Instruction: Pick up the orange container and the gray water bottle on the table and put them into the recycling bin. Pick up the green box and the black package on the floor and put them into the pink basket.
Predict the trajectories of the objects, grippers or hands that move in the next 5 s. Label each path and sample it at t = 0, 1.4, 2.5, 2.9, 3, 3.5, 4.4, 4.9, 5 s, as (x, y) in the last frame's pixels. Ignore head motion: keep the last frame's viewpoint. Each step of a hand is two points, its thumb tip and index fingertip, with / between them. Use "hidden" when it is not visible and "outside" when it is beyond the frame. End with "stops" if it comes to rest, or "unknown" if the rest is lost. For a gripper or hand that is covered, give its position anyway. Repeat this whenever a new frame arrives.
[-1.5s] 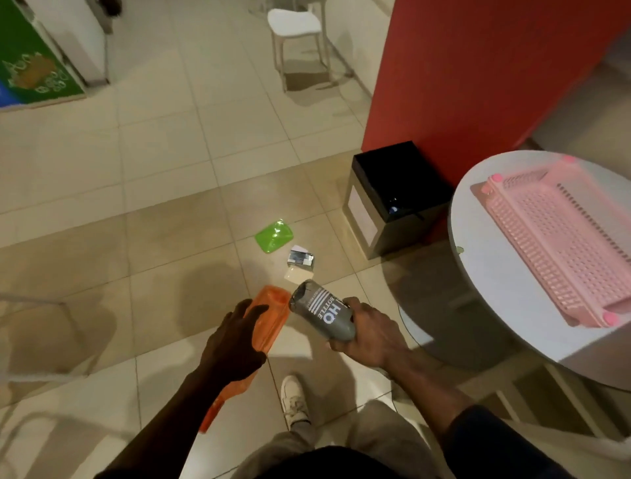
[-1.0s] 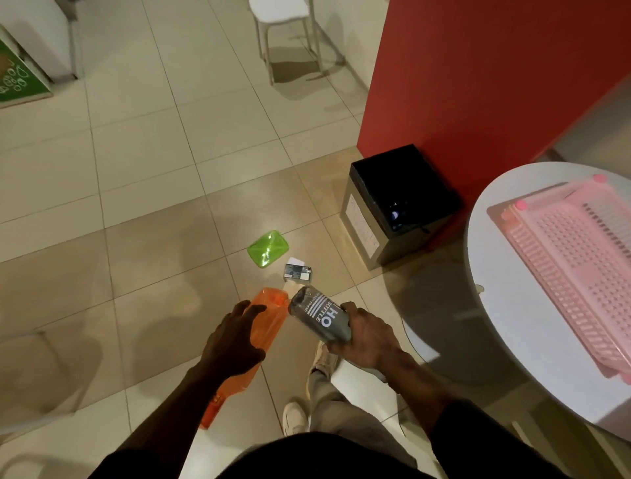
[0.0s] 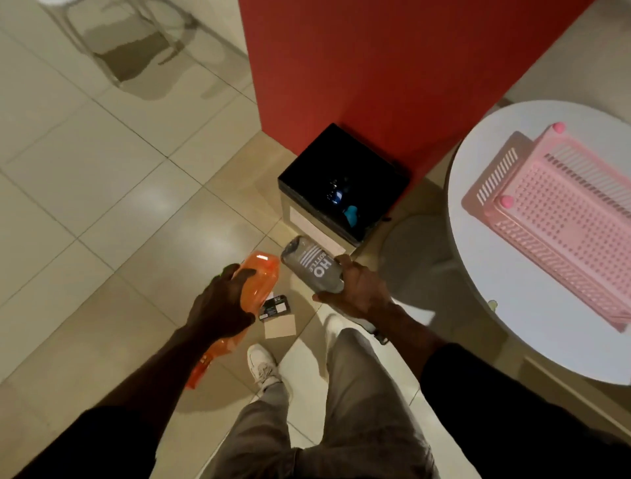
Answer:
orange plastic bottle: (242, 304) (322, 202) (327, 178) stops
gray water bottle: (318, 269) (359, 173) hidden hidden hidden hidden hidden hidden hidden
left hand: (257, 319)/(251, 268) (346, 184)/(326, 167) (242, 372)/(213, 326) (224, 394)/(189, 344) (220, 399)/(184, 350) (179, 401)/(162, 354) (224, 322)/(203, 308) (240, 320)/(214, 292) (239, 320)/(214, 292)
right hand: (314, 297)/(337, 261) (354, 195)/(366, 193) (253, 342)/(286, 301) (239, 374)/(276, 327) (244, 378)/(282, 332) (211, 389)/(256, 357) (249, 319)/(274, 302) (251, 319)/(275, 296) (253, 319)/(275, 296)

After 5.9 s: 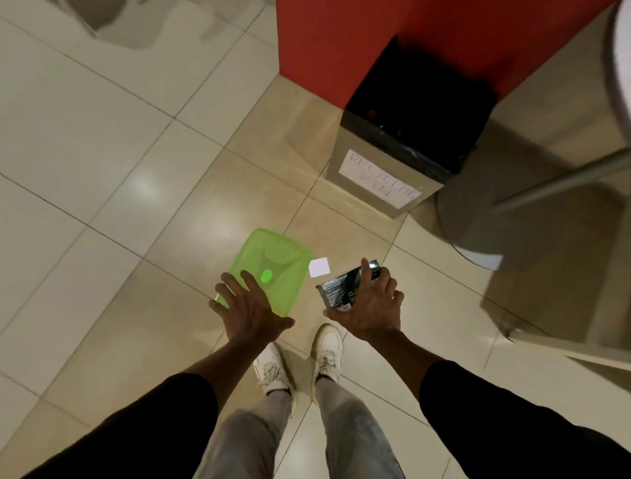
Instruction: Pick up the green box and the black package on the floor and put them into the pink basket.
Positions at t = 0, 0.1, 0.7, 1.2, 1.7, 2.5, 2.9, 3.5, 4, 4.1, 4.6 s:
green plastic box lid: (267, 275) (266, 273) (329, 293) (576, 261) outside outside outside outside outside outside outside
black printed package: (349, 286) (361, 295) (438, 339) outside outside outside outside outside outside outside outside
left hand: (300, 324)/(241, 273) (303, 332)/(237, 274) (354, 385)/(284, 289) (608, 364)/(508, 256) outside outside outside outside outside outside outside
right hand: (325, 315)/(370, 264) (332, 326)/(383, 270) (402, 382)/(475, 309) outside outside outside outside outside outside outside outside

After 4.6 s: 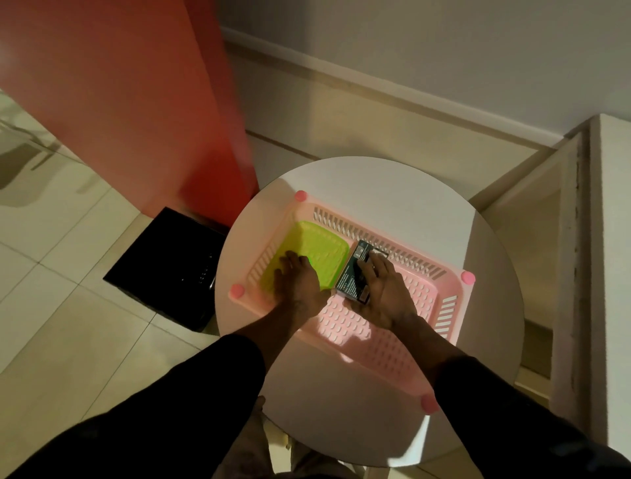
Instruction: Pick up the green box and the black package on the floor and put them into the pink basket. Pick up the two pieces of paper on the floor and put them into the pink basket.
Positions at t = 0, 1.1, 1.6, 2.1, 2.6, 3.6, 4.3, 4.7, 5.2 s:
small white paper: hidden hidden (138, 406) (138, 406) (138, 406) (152, 400) (102, 431) (34, 458) outside
tan paper: (168, 428) (168, 428) (168, 428) (168, 428) (168, 428) (167, 429) (137, 433) (76, 454) outside
left hand: (331, 289)/(298, 257) outside/(9, 464) outside outside outside (144, 412)/(143, 395) (97, 444)/(93, 443) (21, 468)/(16, 475) outside
right hand: (344, 301)/(361, 262) (112, 468)/(142, 383) outside outside/(50, 434) outside/(63, 429) (176, 440)/(178, 415) (142, 444)/(148, 433) (72, 466)/(92, 460) outside

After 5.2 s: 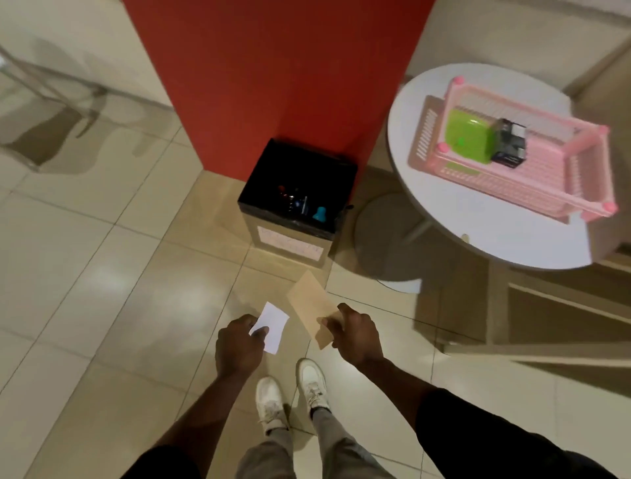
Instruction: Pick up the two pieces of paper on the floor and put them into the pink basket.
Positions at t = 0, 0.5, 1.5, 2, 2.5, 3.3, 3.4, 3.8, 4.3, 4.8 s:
small white paper: (269, 327) (335, 311) (531, 197) (544, 149) (535, 154) (522, 161) stops
tan paper: (314, 308) (409, 317) (587, 217) (623, 164) (617, 147) (568, 157) (568, 157) (562, 153) (560, 152) (558, 150)
left hand: (265, 328)/(257, 337) (330, 306)/(322, 315) (531, 187)/(523, 191) (549, 146)/(535, 144) (528, 150)/(528, 150) (539, 177)/(515, 173) (543, 176)/(516, 179) (555, 176)/(514, 183) (553, 177)/(514, 183) (549, 177)/(514, 182)
right hand: (326, 316)/(339, 320) (410, 329)/(417, 341) (577, 241)/(582, 239) (604, 190)/(624, 185) (604, 166)/(614, 167) (562, 177)/(571, 170) (561, 176)/(571, 168) (561, 175)/(568, 168) (557, 167)/(567, 169) (535, 174)/(536, 162)

